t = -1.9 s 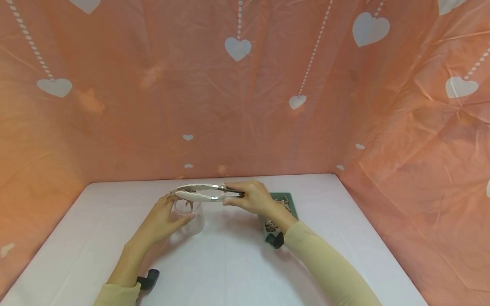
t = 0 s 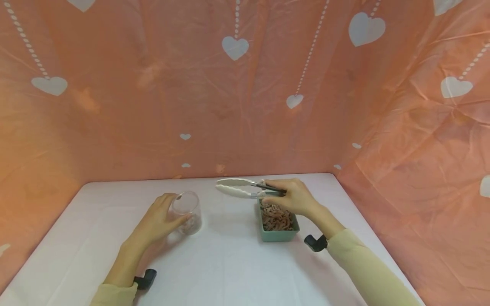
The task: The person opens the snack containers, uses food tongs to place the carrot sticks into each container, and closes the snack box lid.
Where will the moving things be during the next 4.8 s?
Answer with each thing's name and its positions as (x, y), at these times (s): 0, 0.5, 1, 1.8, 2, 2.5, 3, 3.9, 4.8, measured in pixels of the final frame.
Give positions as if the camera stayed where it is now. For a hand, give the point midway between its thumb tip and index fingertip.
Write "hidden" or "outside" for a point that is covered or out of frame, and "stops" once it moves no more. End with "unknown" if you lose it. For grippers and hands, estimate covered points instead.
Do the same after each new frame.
metal food tongs with white tips: (250, 189) (293, 191) (304, 205) (297, 211) (297, 210) (296, 210) (294, 210) (294, 211) (301, 207)
right hand: (261, 192) (302, 196) (312, 206) (303, 208) (302, 208) (299, 209) (300, 210) (302, 211) (309, 209)

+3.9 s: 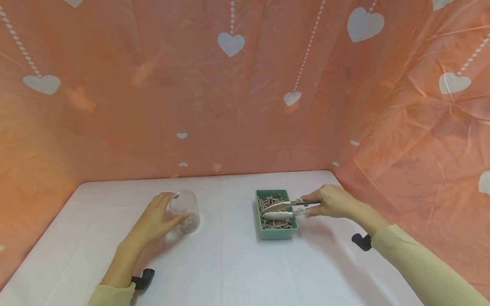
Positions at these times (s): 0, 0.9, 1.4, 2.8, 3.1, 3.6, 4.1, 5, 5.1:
metal food tongs with white tips: (292, 209) (299, 205) (303, 196) (267, 179) (251, 178) (226, 182) (209, 190) stops
small bunch of brown snack sticks: (264, 212) (269, 204) (269, 192) (231, 182) (216, 181) (189, 188) (176, 194) stops
right hand: (300, 210) (308, 207) (312, 200) (278, 183) (264, 181) (238, 183) (220, 189) stops

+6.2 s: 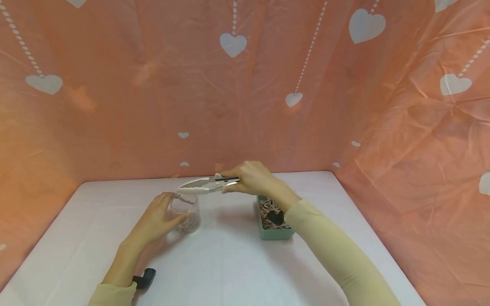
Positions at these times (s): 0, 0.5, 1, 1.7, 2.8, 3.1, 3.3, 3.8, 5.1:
metal food tongs with white tips: (210, 184) (201, 187) (205, 190) (206, 191) (265, 184) (280, 190) (290, 195) (301, 205) (298, 207)
right hand: (217, 186) (209, 187) (213, 189) (216, 191) (274, 187) (289, 193) (298, 197) (309, 206) (305, 205)

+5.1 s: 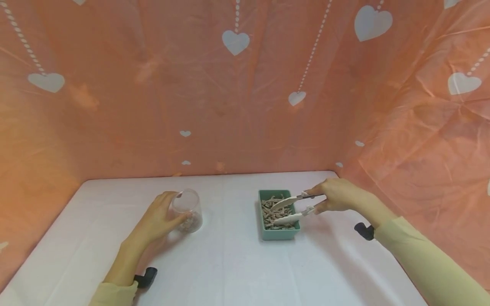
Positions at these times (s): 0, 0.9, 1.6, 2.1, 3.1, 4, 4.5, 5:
metal food tongs with white tips: (299, 207) (300, 209) (303, 207) (304, 202) (269, 187) (213, 186) (209, 190) (210, 193)
small bunch of brown snack sticks: hidden hidden (276, 208) (275, 202) (243, 185) (186, 190) (185, 193) hidden
right hand: (307, 205) (309, 209) (312, 209) (313, 205) (279, 189) (226, 186) (219, 188) (221, 191)

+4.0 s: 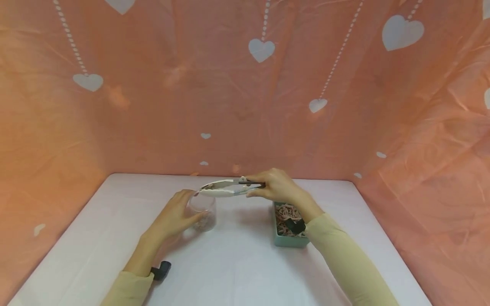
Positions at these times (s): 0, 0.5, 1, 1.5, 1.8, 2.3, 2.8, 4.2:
metal food tongs with white tips: (230, 187) (226, 190) (226, 193) (256, 183) (286, 183) (317, 208) (316, 215) (310, 214)
right hand: (243, 188) (235, 190) (237, 193) (266, 186) (295, 189) (325, 209) (324, 214) (319, 215)

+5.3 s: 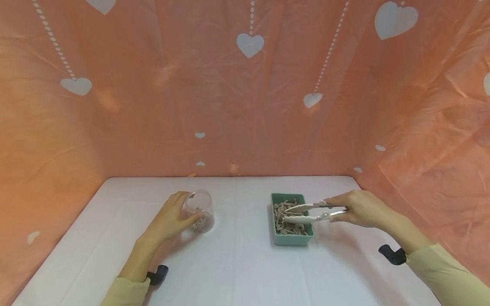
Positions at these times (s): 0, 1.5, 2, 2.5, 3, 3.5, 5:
metal food tongs with white tips: (315, 212) (317, 202) (307, 198) (286, 193) (263, 189) (239, 187) (221, 193)
small bunch of brown snack sticks: (286, 214) (284, 200) (274, 196) (254, 192) (231, 190) (208, 189) (193, 195)
right hand: (324, 213) (327, 205) (317, 200) (297, 195) (274, 190) (250, 186) (232, 192)

